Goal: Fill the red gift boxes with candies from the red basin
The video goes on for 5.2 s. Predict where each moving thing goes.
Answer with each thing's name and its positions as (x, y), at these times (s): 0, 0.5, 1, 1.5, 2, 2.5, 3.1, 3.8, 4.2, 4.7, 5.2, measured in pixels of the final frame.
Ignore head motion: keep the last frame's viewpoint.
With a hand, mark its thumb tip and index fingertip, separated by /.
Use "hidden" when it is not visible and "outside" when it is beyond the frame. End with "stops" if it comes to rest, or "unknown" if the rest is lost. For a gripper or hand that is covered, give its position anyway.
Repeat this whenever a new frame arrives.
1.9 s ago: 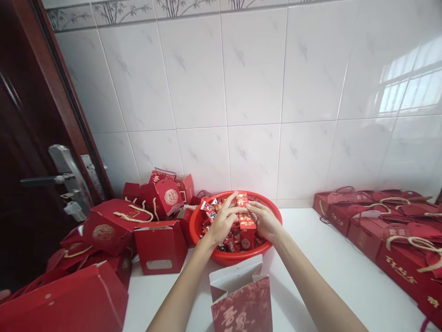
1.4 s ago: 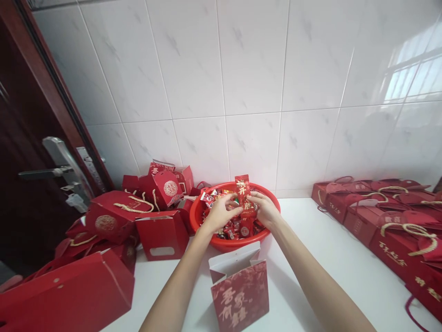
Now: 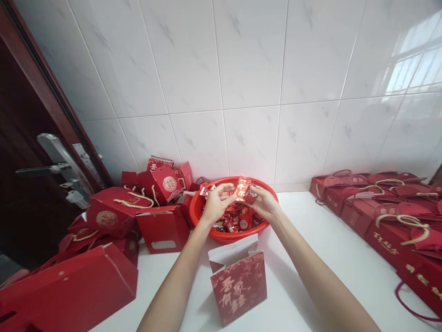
left hand: (239, 196)/(234, 187) (226, 197)/(228, 194) (219, 223)/(223, 214) (226, 199)/(228, 203) (230, 199)/(231, 199) (220, 209)/(225, 212) (221, 223)/(227, 211) (223, 196)/(227, 193) (227, 196)/(229, 196) stops
right hand: (248, 186)/(251, 186) (245, 189)/(247, 186) (244, 192)/(246, 187) (243, 194)/(247, 188) (242, 195)/(246, 188) (245, 194)/(249, 186) stops

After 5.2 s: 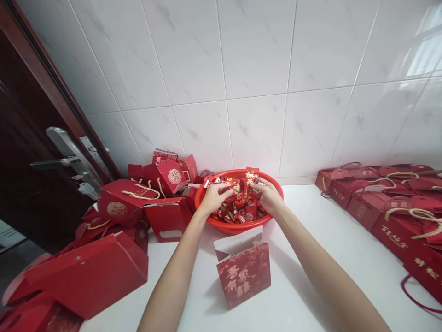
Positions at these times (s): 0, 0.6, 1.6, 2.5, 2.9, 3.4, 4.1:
handful of red wrapped candies: (252, 184) (249, 184) (246, 188) (245, 187) (243, 185) stops
left hand: (232, 191)/(234, 186) (235, 202)/(239, 207) (245, 201)/(227, 205) (243, 199)/(230, 206) (242, 196)/(227, 202) (244, 199)/(228, 204) (241, 193)/(226, 200)
right hand: (249, 184)/(251, 178) (245, 183)/(246, 177) (242, 187)/(243, 180) (240, 188)/(241, 182) (240, 188)/(242, 186) (240, 184)/(243, 190) (241, 188)/(244, 185)

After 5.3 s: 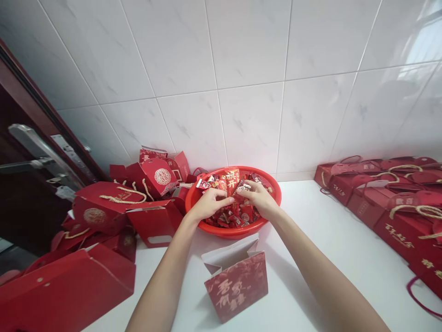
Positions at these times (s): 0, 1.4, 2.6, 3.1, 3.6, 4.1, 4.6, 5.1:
handful of red wrapped candies: (238, 185) (238, 183) (246, 179) (247, 178) (249, 178) (247, 177) (246, 177) (243, 179)
left hand: (238, 199)/(222, 206) (238, 198)/(226, 207) (224, 190)/(223, 178) (210, 196)/(216, 189) (223, 184)/(221, 188) (223, 187)/(228, 180) (215, 185)/(217, 172) (216, 181)/(217, 172)
right hand: (235, 190)/(237, 181) (236, 188)/(236, 181) (244, 181)/(245, 180) (246, 182)/(247, 179) (247, 181)/(250, 181) (247, 182)/(248, 180) (246, 183)/(246, 181) (245, 185)/(245, 183)

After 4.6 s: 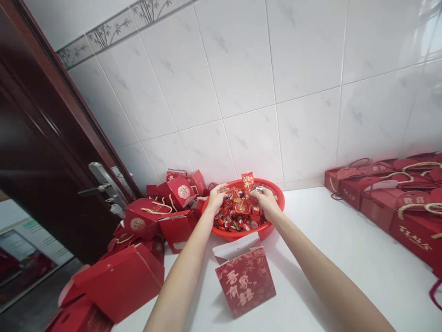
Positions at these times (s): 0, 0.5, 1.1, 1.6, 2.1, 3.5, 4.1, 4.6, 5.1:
left hand: (227, 196)/(228, 185) (227, 192)/(227, 185) (223, 192)/(226, 188) (233, 215)/(229, 210) (234, 216)/(233, 211) (229, 197)/(223, 182) (224, 195)/(221, 185) stops

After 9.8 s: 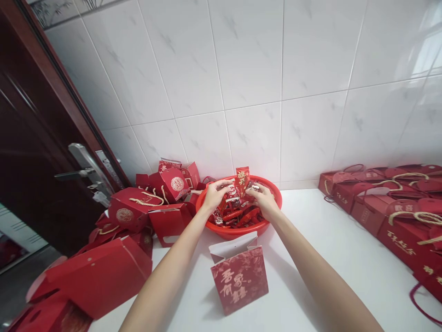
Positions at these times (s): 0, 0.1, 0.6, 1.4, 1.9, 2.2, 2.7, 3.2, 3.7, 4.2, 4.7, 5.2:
handful of red wrapped candies: (247, 184) (247, 183) (250, 183) (249, 183) (247, 183) (244, 184) (244, 184) (243, 186) (259, 180) stops
left hand: (229, 189)/(232, 184) (224, 189)/(229, 187) (232, 204)/(236, 195) (232, 198)/(236, 196) (232, 188)/(234, 192) (231, 191)/(233, 184) (230, 195)/(232, 181) (231, 200)/(239, 186) (241, 227)/(250, 230) (233, 228)/(239, 205) (239, 212)/(241, 211) (240, 202)/(238, 196)
right hand: (245, 190)/(246, 186) (246, 190)/(247, 187) (249, 188)/(250, 187) (248, 188)/(249, 187) (246, 189)/(246, 185) (244, 190)/(245, 184) (241, 192)/(242, 187) (239, 193)/(241, 185) (254, 183)/(260, 182) (254, 184)/(258, 183) stops

